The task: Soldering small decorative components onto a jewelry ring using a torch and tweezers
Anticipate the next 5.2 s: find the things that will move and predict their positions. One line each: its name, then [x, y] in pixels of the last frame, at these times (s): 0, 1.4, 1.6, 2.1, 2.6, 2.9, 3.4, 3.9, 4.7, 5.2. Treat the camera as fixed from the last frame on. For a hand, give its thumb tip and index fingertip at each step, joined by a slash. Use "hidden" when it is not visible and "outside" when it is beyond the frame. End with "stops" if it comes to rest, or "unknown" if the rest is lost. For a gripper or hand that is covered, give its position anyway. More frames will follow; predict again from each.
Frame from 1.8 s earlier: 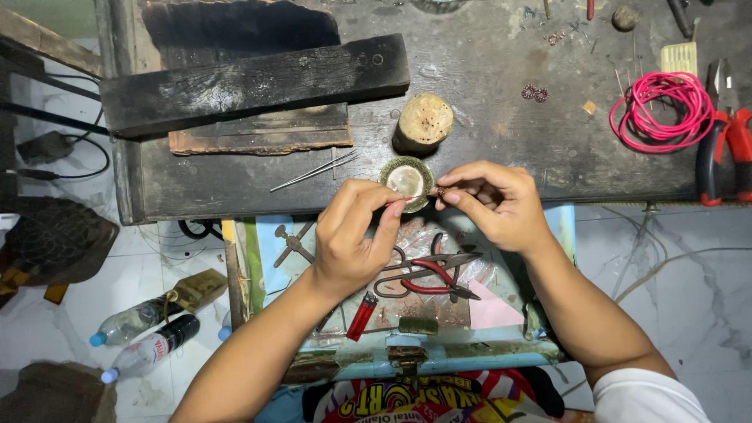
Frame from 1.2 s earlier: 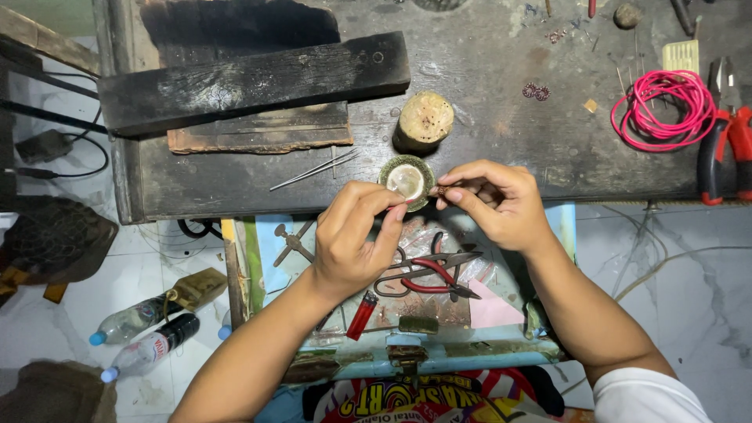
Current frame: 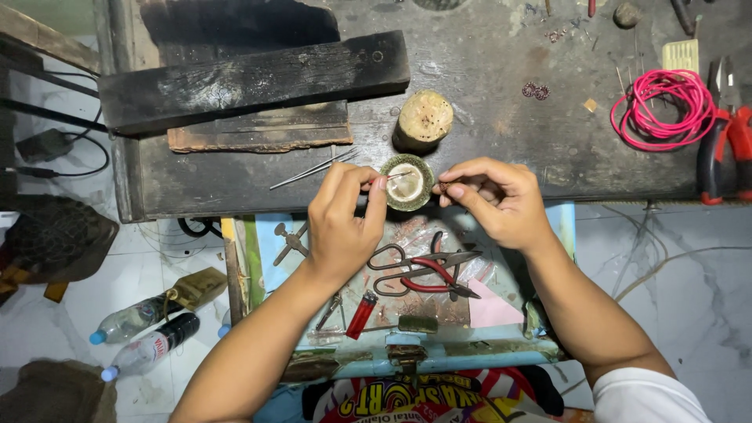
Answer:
small metal ring: [437, 188] [435, 190] [436, 189] [434, 189] [442, 177] hidden hidden hidden [305, 62] [305, 62]
thin red-handled flux applicator: [396, 176] [405, 197] [407, 197] [406, 199] [388, 181] [380, 184] [386, 181] [385, 179] outside outside
light blue tool drawer: [405, 297] [405, 297] [405, 297] [405, 297] [405, 297] [405, 297] [405, 297] [405, 297] [405, 297] [391, 281]
left hand: [381, 177]/[379, 182] [398, 198]/[402, 195] [397, 200]/[401, 198] [391, 200]/[395, 199] [383, 185]/[370, 176] [381, 186]/[368, 179] [378, 188]/[365, 178] [375, 190]/[364, 179] [386, 384]/[395, 341] [375, 341]/[364, 336]
right hand: [445, 183]/[439, 178] [446, 191]/[444, 180] [445, 191]/[443, 180] [445, 189]/[443, 180] [447, 183]/[449, 175] [384, 93]/[377, 87] [299, 54]/[298, 51] [310, 60]/[289, 45] [511, 247]/[520, 244] [393, 213]/[423, 159]

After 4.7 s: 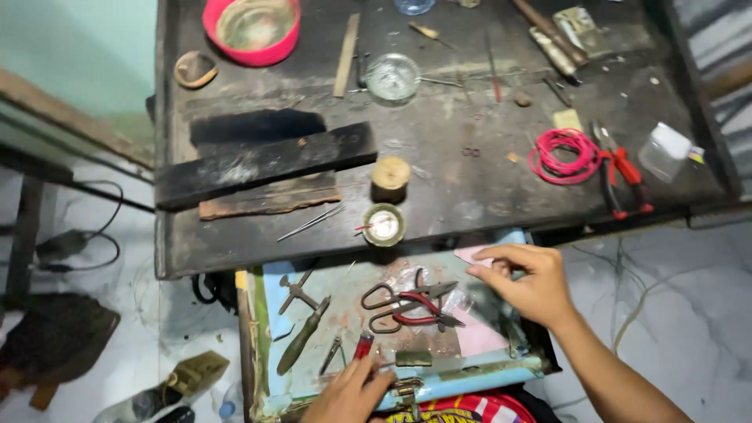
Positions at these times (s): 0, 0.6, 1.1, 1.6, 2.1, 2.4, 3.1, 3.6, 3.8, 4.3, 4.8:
small green flux cup: [383, 224] [385, 223] [451, 139] [450, 58] stops
light blue tool drawer: [394, 329] [383, 318] [383, 285] [390, 278] stops
red lighter: [363, 347] [363, 347] [363, 347] [363, 347] [363, 347] [363, 347] [363, 347] [363, 347] [363, 347] [347, 267] [315, 215]
metal soldering torch: hidden hidden hidden hidden hidden hidden hidden [228, 289] [341, 283] [392, 242] [368, 247]
left hand: [386, 418]/[391, 374] [373, 380]/[363, 373] [357, 321]/[327, 288] [113, 198]/[117, 186] [190, 231]/[206, 220] unknown
right hand: [469, 263]/[475, 259] [374, 245]/[392, 202] [438, 166]/[471, 121] [435, 78]/[465, 39] [442, 251]/[455, 256] [395, 322]/[401, 324] [352, 312]/[343, 314] [332, 341]/[334, 333] [349, 307]/[337, 313] [386, 308]/[372, 305] [373, 326]/[382, 271]

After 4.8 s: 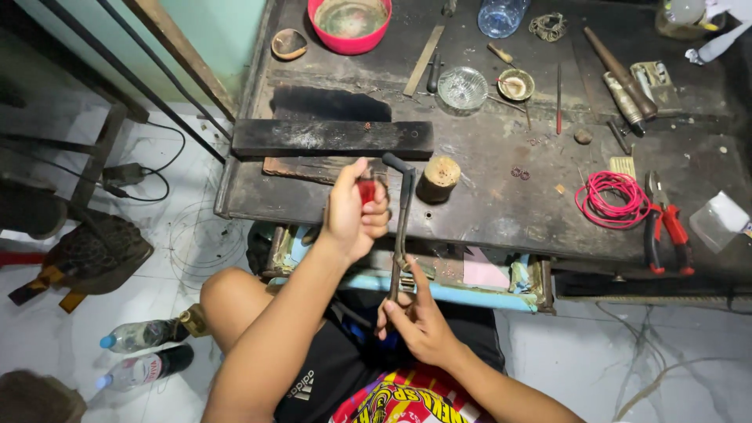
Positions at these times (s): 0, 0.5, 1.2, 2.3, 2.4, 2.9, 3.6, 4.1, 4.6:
red lighter: [367, 189] [384, 184] hidden [368, 251] stops
metal soldering torch: [402, 235] [400, 236] [356, 215] [350, 201] [345, 206] [346, 203] [323, 196] [333, 187] [334, 185]
left hand: [364, 161]/[374, 200] [378, 167]/[393, 191] [352, 251]/[353, 239] [343, 234]/[342, 204] [338, 240]/[337, 212] [344, 242]/[339, 210] [316, 237]/[307, 202] [326, 229]/[319, 195] [326, 225]/[320, 190]
right hand: [389, 309]/[409, 259] [384, 302]/[411, 249] [343, 293]/[377, 224] [330, 339]/[347, 321] [330, 348]/[342, 326] [322, 335]/[326, 336] [470, 244]/[465, 251] [465, 242]/[463, 251] [463, 240]/[464, 253]

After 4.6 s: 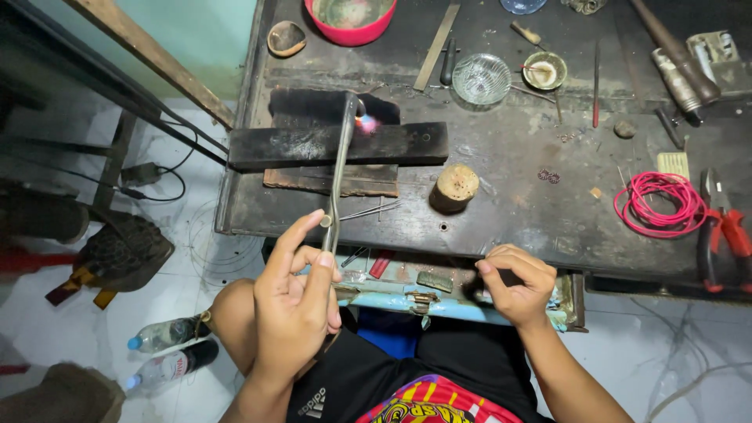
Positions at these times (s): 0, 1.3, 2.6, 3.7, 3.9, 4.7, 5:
metal soldering torch: [334, 209] [342, 216] [352, 203] [351, 203] [339, 203] [347, 201] [343, 219]
left hand: [325, 256]/[319, 215] [333, 266]/[329, 221] [340, 250]/[342, 207] [337, 250]/[341, 205] [328, 252]/[328, 207] [336, 250]/[338, 205] [335, 269]/[329, 227]

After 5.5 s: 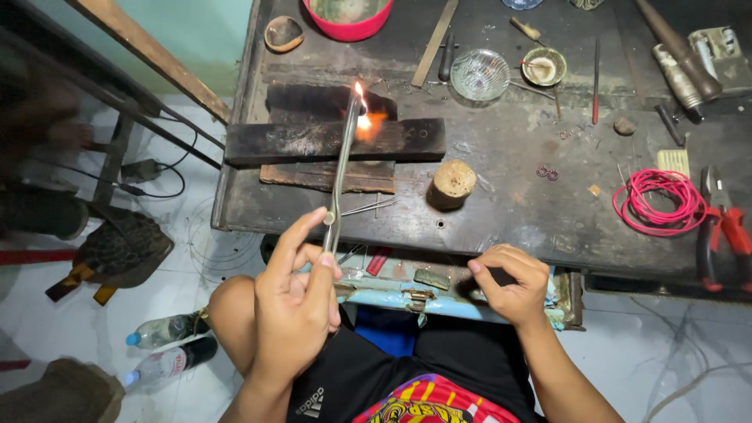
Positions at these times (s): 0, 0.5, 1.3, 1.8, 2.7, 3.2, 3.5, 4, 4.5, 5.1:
left hand: [327, 255]/[321, 213] [320, 258]/[313, 214] [321, 246]/[323, 206] [323, 244]/[323, 204] [331, 260]/[329, 219] [328, 255]/[327, 213] [326, 267]/[322, 225] [333, 258]/[331, 215] [313, 255]/[306, 216] [330, 261]/[331, 223]

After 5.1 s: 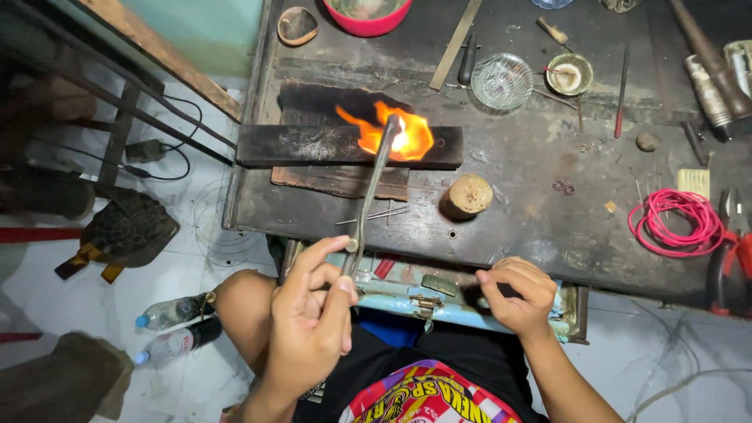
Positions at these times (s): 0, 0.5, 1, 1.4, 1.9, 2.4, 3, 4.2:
metal soldering torch: [358, 230] [345, 220] [345, 221] [342, 220] [346, 217] [348, 210] [353, 215] outside
left hand: [344, 279]/[345, 240] [333, 269]/[330, 227] [332, 269]/[331, 225] [330, 269]/[328, 228] [333, 265]/[332, 221] [335, 256]/[334, 215] [341, 261]/[343, 217] [5, 282]/outside

